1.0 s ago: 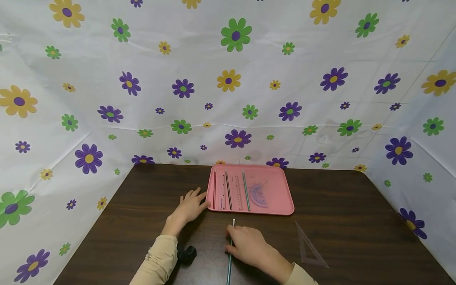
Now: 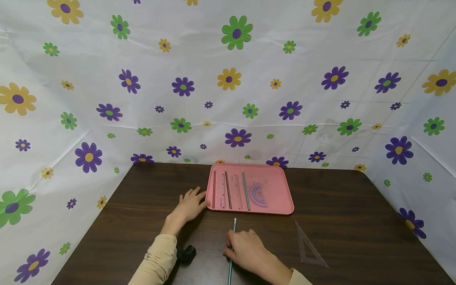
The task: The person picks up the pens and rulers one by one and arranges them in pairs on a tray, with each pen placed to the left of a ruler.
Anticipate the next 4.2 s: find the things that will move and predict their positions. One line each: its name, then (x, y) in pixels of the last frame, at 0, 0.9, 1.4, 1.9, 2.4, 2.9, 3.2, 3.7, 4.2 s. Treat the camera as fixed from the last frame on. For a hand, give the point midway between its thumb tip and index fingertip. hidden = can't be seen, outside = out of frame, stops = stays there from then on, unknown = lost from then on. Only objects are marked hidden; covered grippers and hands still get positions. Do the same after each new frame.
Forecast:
teal pencil with white tip: (232, 252) (235, 246) (239, 237) (248, 220) (254, 211) (261, 199) (264, 195) (267, 192) (267, 191)
right hand: (229, 253) (232, 237) (239, 226) (248, 215) (255, 206) (262, 196) (265, 192) (268, 188) (269, 190)

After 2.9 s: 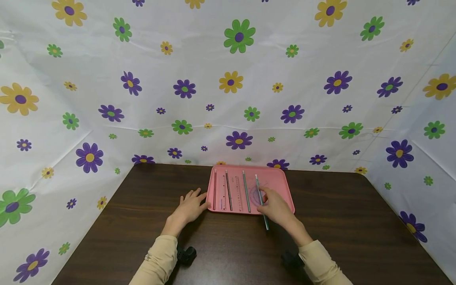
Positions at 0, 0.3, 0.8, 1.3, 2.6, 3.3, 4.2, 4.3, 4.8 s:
teal pencil with white tip: (261, 202) (265, 198) (268, 194) stops
right hand: (262, 199) (265, 194) (269, 191) (269, 192) (274, 197) (279, 212) (294, 240) (295, 241) (298, 249)

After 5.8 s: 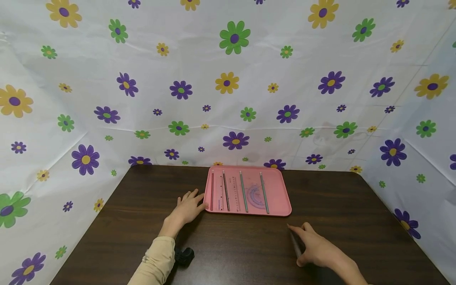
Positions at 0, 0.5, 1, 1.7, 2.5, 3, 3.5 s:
clear triangular ruler: (301, 249) (299, 249) (296, 241) (290, 220) (282, 202) (279, 199) (276, 198)
right hand: (296, 246) (299, 243) (298, 232) (293, 212) (285, 196) (283, 193) (279, 194)

